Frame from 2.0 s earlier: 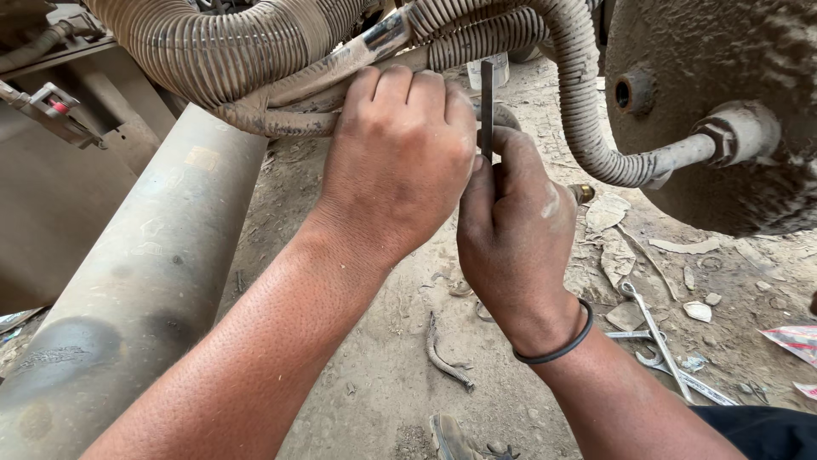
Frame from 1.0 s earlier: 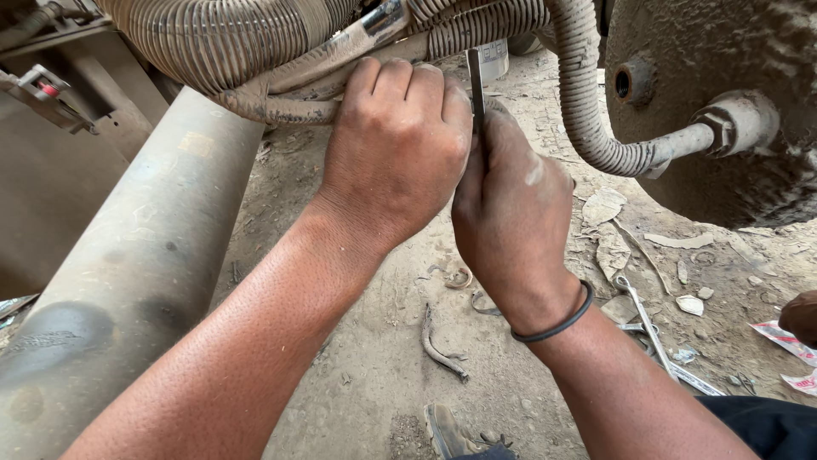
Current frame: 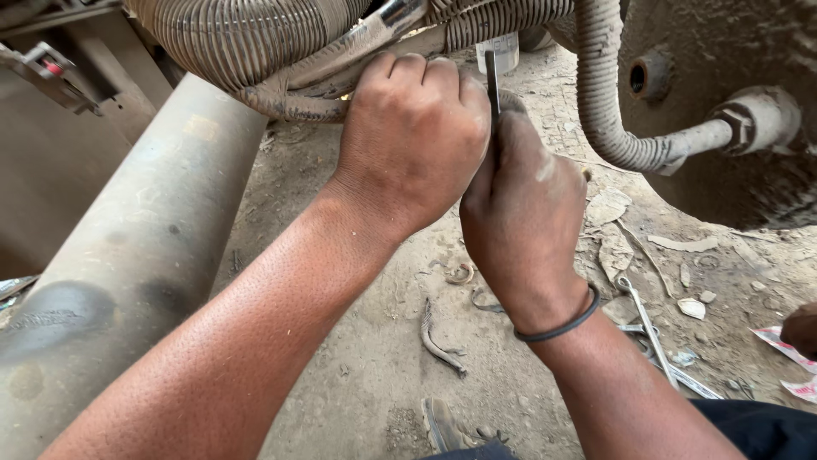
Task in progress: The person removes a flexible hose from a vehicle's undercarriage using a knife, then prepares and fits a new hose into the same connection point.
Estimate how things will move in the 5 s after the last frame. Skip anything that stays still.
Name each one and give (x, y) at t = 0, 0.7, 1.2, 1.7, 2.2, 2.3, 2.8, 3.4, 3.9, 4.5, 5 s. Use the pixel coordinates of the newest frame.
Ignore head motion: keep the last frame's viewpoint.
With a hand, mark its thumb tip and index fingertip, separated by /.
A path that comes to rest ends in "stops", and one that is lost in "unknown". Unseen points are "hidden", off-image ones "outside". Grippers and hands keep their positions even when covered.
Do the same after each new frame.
thin flat metal blade: (493, 97) (501, 74) (497, 77) (493, 81) (522, 91) (521, 101) (531, 118) (540, 130) (551, 138) (561, 141) (565, 153)
dusty grey bent hose with brass fitting: (507, 101) (515, 92) (510, 98) (507, 95) (533, 111) (531, 119) (540, 137) (533, 146) (540, 143) (543, 146) (549, 150)
left hand: (459, 93)/(453, 98) (461, 102)/(459, 96) (464, 97)/(456, 103) (459, 87)/(451, 92) (475, 104)/(468, 102) (476, 106)/(470, 89) (479, 151)/(472, 143) (499, 157)/(479, 162) (491, 166)/(483, 168) (538, 163)/(493, 167) (553, 161)/(508, 163)
right hand: (489, 129)/(489, 137) (483, 121)/(488, 118) (484, 132)/(489, 116) (488, 119)/(485, 121) (507, 139)/(504, 164) (510, 144)/(504, 158) (521, 161)/(523, 186) (533, 166)/(529, 186) (544, 175)/(542, 206) (554, 180)/(544, 175) (552, 192)/(557, 219)

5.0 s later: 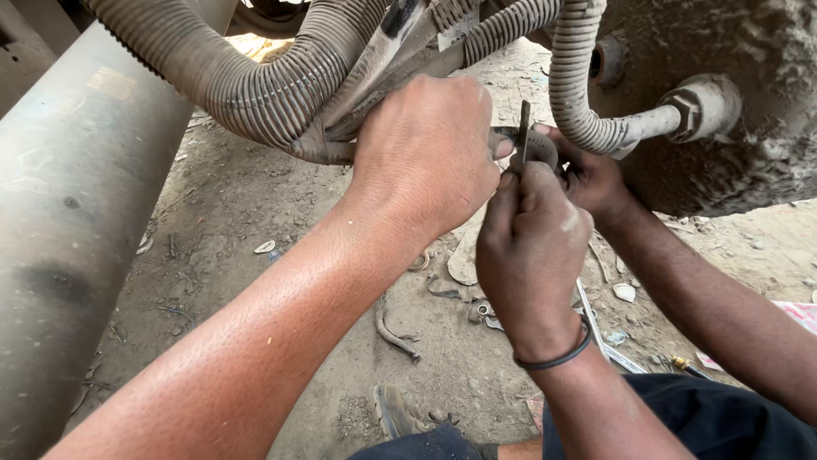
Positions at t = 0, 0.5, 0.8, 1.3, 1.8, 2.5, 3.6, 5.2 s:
thin flat metal blade: (522, 138) (525, 150) (528, 118) (532, 124) (536, 150) (557, 162) (549, 285) hidden
dusty grey bent hose with brass fitting: (507, 134) (513, 142) (512, 136) (512, 138) (520, 142) (532, 157) (493, 159) (453, 160)
left hand: (511, 146)/(466, 145) (507, 153)/(473, 134) (515, 136)/(478, 120) (507, 149)/(475, 136) (521, 143)/(485, 128) (535, 175)/(489, 156) (490, 163)/(445, 156) (449, 170)/(400, 167)
right hand: (508, 177)/(512, 205) (517, 172)/(515, 191) (519, 146)/(522, 180) (523, 157)/(520, 157) (523, 174)/(524, 175) (528, 198)/(512, 196) (553, 170)/(559, 197) (501, 196)/(522, 206)

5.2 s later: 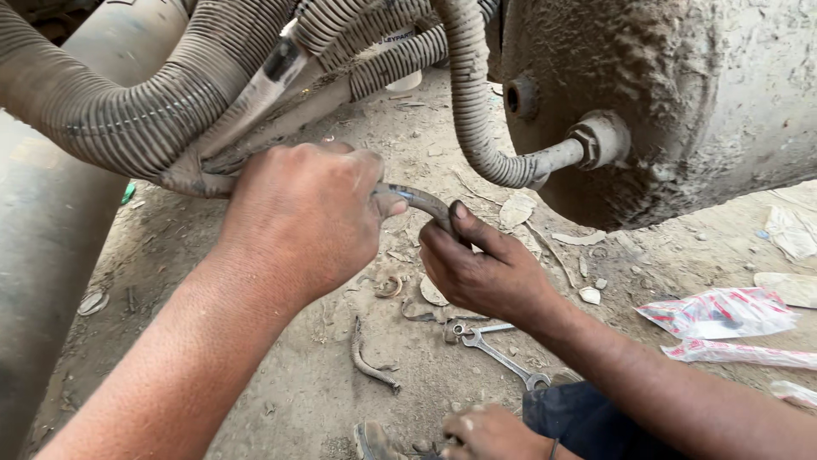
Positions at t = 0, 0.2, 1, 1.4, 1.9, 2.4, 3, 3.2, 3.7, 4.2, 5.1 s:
dusty grey bent hose with brass fitting: (402, 194) (401, 182) (398, 137) (391, 132) (391, 129) (382, 130) (376, 131) stops
left hand: (398, 204)/(351, 205) (386, 189)/(345, 195) (345, 124)/(346, 130) (345, 119)/(338, 128) (342, 111)/(337, 115) (325, 118)/(321, 137) (333, 112)/(328, 116) (341, 116)/(319, 122) (326, 124)/(323, 127) (323, 127)/(324, 133) (325, 127)/(317, 133)
right hand: (457, 220)/(477, 228) (445, 376)/(457, 374) (464, 396)/(470, 394) (461, 398)/(468, 397) outside (424, 437)/(416, 437) (458, 415)/(462, 414) (455, 424)/(460, 424) (456, 432)/(462, 431) stops

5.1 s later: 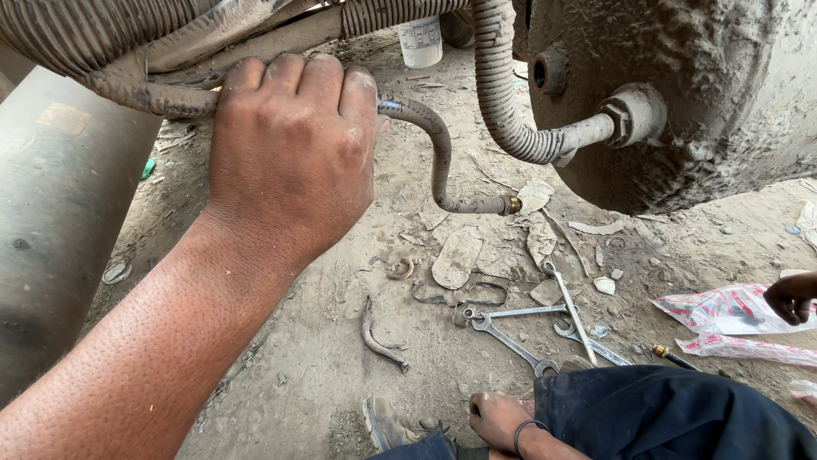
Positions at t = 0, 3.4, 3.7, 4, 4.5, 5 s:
dusty grey bent hose with brass fitting: (392, 106) hidden hidden hidden (388, 86) (381, 102)
glossy black hose with brass fitting: (680, 362) (761, 421) (774, 413) (742, 341) (509, 336) (343, 152)
right hand: (462, 416)/(468, 412) (742, 418)/(754, 410) (728, 408)/(731, 400) (692, 332)/(681, 330) (510, 398)/(493, 376) (427, 154)/(393, 159)

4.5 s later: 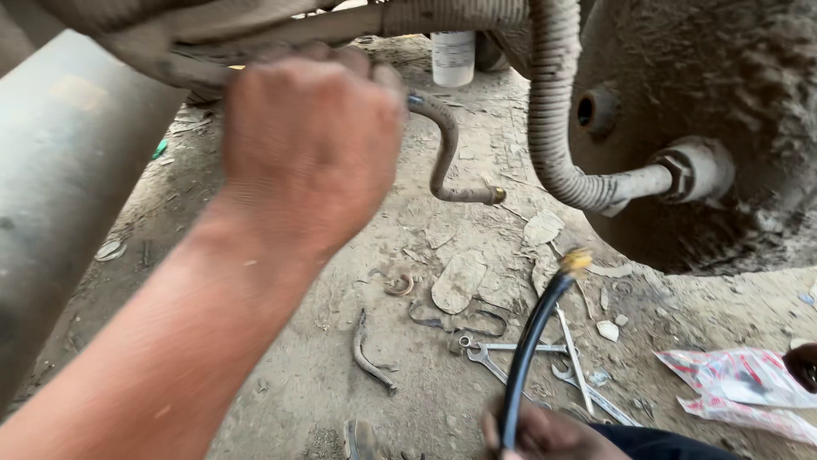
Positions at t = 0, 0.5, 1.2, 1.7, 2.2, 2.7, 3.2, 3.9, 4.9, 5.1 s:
dusty grey bent hose with brass fitting: (420, 102) (411, 118) (417, 90) stops
glossy black hose with brass fitting: (516, 383) (392, 234) (398, 156) (391, 141) (392, 124) (436, 126) (408, 125) stops
left hand: (373, 80)/(347, 109) (364, 111)/(341, 112) (410, 30)/(359, 134) outside/(369, 75) (312, 134)/(286, 133) (359, 130)/(332, 136) (361, 97)/(348, 97) (370, 98)/(353, 100) (393, 115)/(373, 109) (393, 120)/(369, 110)
right hand: (503, 443)/(486, 415) (456, 180)/(420, 181) (444, 130)/(409, 146) (435, 123)/(399, 137) (429, 115)/(391, 122) (422, 111)/(397, 124) (454, 121)/(397, 120) (452, 119)/(401, 148) (433, 119)/(406, 161) (434, 121)/(404, 163)

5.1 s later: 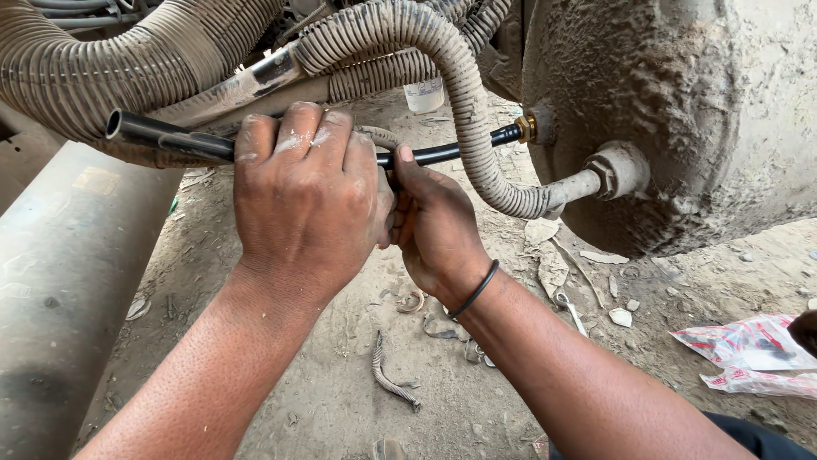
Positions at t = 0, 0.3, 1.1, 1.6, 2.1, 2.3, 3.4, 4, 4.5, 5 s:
glossy black hose with brass fitting: (384, 160) (385, 159) (386, 159) (394, 160) (387, 255) (384, 339) (468, 413) (469, 413) (467, 418) (464, 419)
left hand: (370, 157)/(347, 152) (367, 156)/(345, 155) (354, 147)/(342, 155) (369, 140)/(355, 141) (366, 273)/(339, 271) (384, 353)/(350, 352) (466, 423)/(451, 418) stops
right hand: (408, 150)/(387, 192) (409, 151)/(383, 190) (407, 152)/(385, 185) (408, 147)/(391, 181) (399, 243)/(394, 276) (410, 319)/(405, 363) (479, 418)/(474, 395) (476, 417)/(476, 399) (474, 421)/(475, 402) (468, 422)/(470, 405)

